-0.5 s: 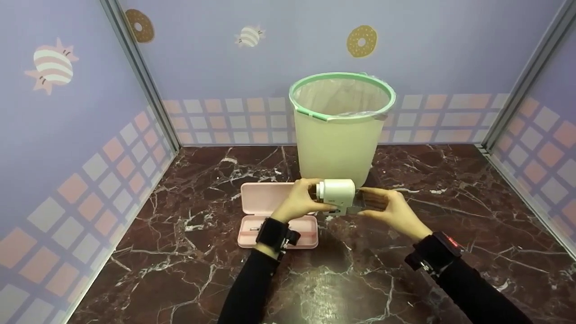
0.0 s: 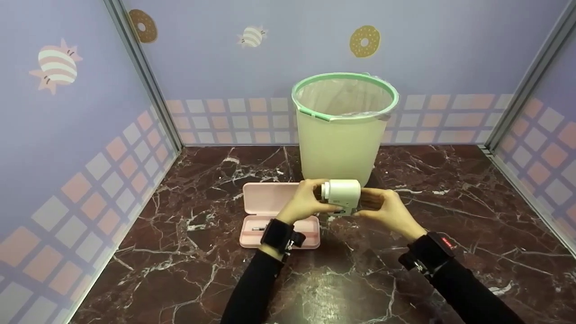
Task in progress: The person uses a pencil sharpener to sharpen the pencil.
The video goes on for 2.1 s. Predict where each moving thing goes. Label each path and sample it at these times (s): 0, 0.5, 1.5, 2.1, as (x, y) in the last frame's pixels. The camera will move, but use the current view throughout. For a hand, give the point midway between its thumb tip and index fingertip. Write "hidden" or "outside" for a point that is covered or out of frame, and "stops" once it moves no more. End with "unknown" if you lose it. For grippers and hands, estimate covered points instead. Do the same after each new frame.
white pencil sharpener: (342, 195) (346, 196) (356, 203) (357, 217)
left hand: (338, 196) (341, 197) (349, 204) (311, 188)
right hand: (352, 199) (350, 201) (355, 199) (357, 211)

